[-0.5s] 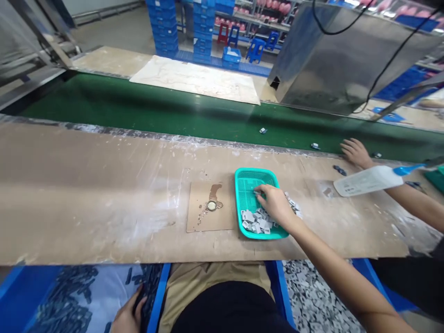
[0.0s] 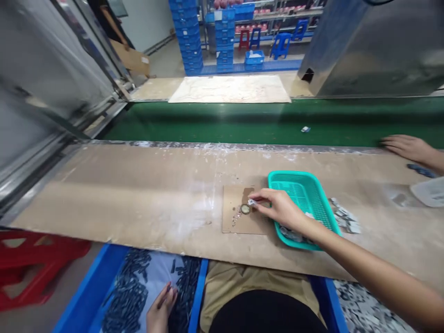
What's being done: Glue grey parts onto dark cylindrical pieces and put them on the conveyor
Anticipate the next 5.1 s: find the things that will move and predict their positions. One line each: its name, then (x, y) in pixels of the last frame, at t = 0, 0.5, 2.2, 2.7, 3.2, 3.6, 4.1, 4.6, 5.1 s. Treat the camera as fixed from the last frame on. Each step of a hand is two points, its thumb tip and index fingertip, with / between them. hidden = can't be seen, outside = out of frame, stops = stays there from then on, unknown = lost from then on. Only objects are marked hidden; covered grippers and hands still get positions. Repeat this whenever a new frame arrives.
grey square part: (251, 202) (247, 208) (320, 113) (327, 131) stops
dark cylindrical piece: (169, 289) (191, 273) (323, 115) (329, 133) stops
grey square part: hidden hidden hidden hidden (298, 200) (266, 202) (224, 218) (213, 237) (206, 244)
dark cylindrical piece: hidden hidden hidden hidden hidden (165, 283) (197, 254) (223, 236) (229, 235)
left hand: (172, 289)/(172, 287) (194, 274)/(190, 266) unknown
right hand: (256, 203)/(249, 200) (248, 211)/(244, 207) (313, 120)/(313, 119) (308, 222)/(304, 214) (298, 205)/(292, 198) (278, 200)/(269, 196) (247, 212)/(244, 211) (247, 230)/(248, 222) (243, 238)/(246, 233)

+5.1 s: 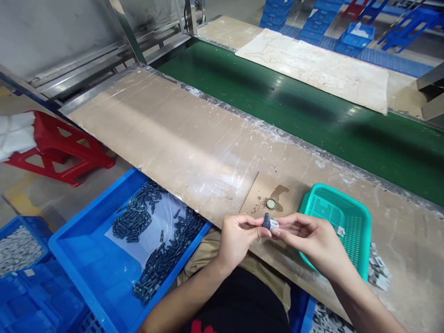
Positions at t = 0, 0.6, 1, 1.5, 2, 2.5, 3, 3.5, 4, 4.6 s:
grey square part: (274, 225) (422, 155) (422, 155) (422, 155) (422, 155) (422, 155) (422, 155) hidden hidden hidden
dark cylindrical piece: (266, 221) (425, 158) (425, 158) (425, 158) (425, 158) (425, 158) (425, 158) hidden hidden hidden
grey square part: hidden hidden hidden (332, 210) (276, 205) (289, 212) (294, 209) (327, 208) (310, 208) (268, 243)
dark cylindrical piece: hidden hidden hidden (170, 247) (165, 240) (231, 218) (232, 242) (232, 258) (239, 253) (252, 243)
left hand: (277, 234)/(265, 226) (169, 210)/(163, 204) (177, 244)/(178, 242) (174, 246)/(172, 245) (174, 236)/(172, 235) (226, 221)/(224, 213) (253, 212)/(251, 211) (226, 254)/(232, 253) (228, 261)/(230, 260) (257, 240)/(251, 224)
right hand: (274, 231)/(274, 226) (379, 163)/(377, 159) (321, 225)/(321, 224) (322, 214)/(315, 210) (278, 206)/(273, 203) (287, 213)/(287, 209) (295, 211)/(301, 206) (324, 207)/(331, 204) (301, 208)/(304, 201) (272, 248)/(274, 236)

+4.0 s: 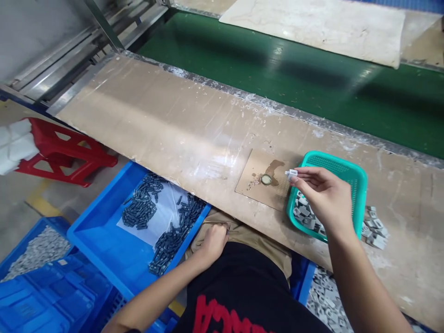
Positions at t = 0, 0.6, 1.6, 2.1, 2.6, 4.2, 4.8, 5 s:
grey square part: (292, 173) (242, 207) (315, 135) outside stops
dark cylindrical piece: (226, 225) (227, 210) (308, 135) outside stops
grey square part: hidden hidden hidden hidden (316, 180) hidden (263, 158) (342, 107)
dark cylindrical piece: hidden hidden hidden hidden (169, 226) (221, 195) (256, 158) (337, 107)
left hand: (229, 238)/(231, 236) (246, 212)/(241, 199) (186, 192)/(183, 182) (173, 232)/(172, 225) (172, 227)/(173, 227) (265, 205)/(268, 208) (241, 185)/(244, 187) (171, 192)/(175, 190)
right hand: (292, 178)/(295, 172) (261, 218)/(262, 207) (316, 141)/(314, 140) (312, 185)/(308, 180) (304, 192)/(302, 188) (299, 232)/(275, 219) (292, 171)/(285, 165) (337, 112)/(338, 113)

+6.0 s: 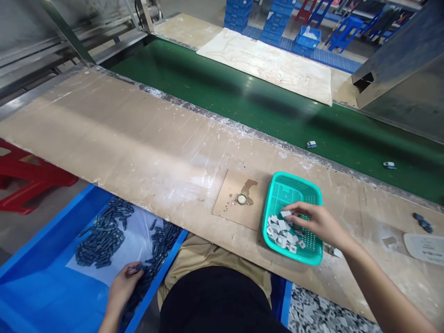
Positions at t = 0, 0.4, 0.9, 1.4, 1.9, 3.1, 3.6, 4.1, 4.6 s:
grey square part: (286, 214) (265, 203) (239, 202) (244, 208) (239, 225) (242, 226) (259, 244) (278, 189) (334, 167)
dark cylindrical piece: (138, 268) (147, 245) (186, 230) (216, 218) (230, 223) (240, 218) (270, 227) (275, 184) (331, 165)
left hand: (141, 269)/(141, 265) (146, 244)/(147, 235) (193, 231)/(196, 223) (221, 221)/(222, 214) (240, 226)/(236, 216) (239, 218)/(228, 212) (269, 262)/(261, 214) (197, 223)/(183, 196) (150, 264)/(145, 253)
right hand: (288, 216)/(284, 212) (266, 208)/(263, 203) (244, 203)/(243, 200) (246, 209)/(246, 206) (241, 231)/(244, 224) (247, 231)/(237, 211) (260, 260)/(263, 234) (271, 189)/(272, 174) (324, 156)/(324, 152)

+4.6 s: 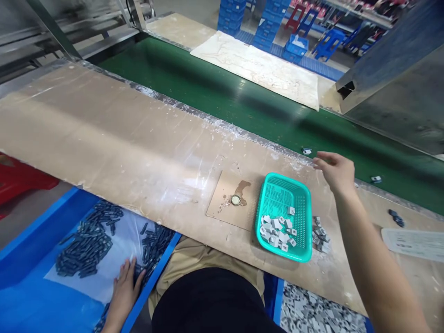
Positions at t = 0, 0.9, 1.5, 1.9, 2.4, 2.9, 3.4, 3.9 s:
grey square part: hidden (294, 201) (240, 198) (234, 203) (238, 224) (239, 232) (254, 227) (291, 156)
dark cylindrical piece: hidden (130, 264) (136, 254) (158, 254) (213, 232) (218, 234) (237, 224) (288, 159)
left hand: (141, 270)/(135, 259) (128, 260)/(132, 258) (146, 253)/(146, 245) (169, 252)/(171, 247) (226, 230)/(226, 220) (234, 238)/(233, 227) (207, 224)/(197, 226) unknown
right hand: (313, 158)/(312, 155) (293, 201)/(294, 197) (239, 202)/(239, 198) (237, 204)/(235, 200) (237, 234)/(239, 220) (237, 241)/(239, 228) (255, 229)/(240, 203) (289, 152)/(291, 151)

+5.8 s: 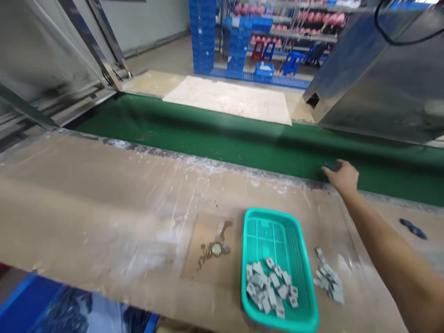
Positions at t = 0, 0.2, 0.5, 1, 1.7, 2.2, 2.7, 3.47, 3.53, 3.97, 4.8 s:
dark cylindrical piece: (331, 166) (347, 182) (347, 182) (347, 182) hidden hidden hidden hidden hidden hidden hidden
grey square part: hidden hidden hidden hidden (194, 290) (177, 325) outside (264, 194) stops
dark cylindrical piece: hidden hidden hidden outside outside (198, 289) (218, 287) (269, 194) stops
grey square part: hidden hidden hidden hidden hidden hidden hidden hidden hidden (258, 274) (220, 255)
right hand: (324, 168)/(329, 165) (312, 215)/(308, 210) (273, 270)/(268, 259) (268, 267)/(260, 265) (217, 264)/(220, 253) (214, 285)/(219, 269) outside/(212, 309) unknown

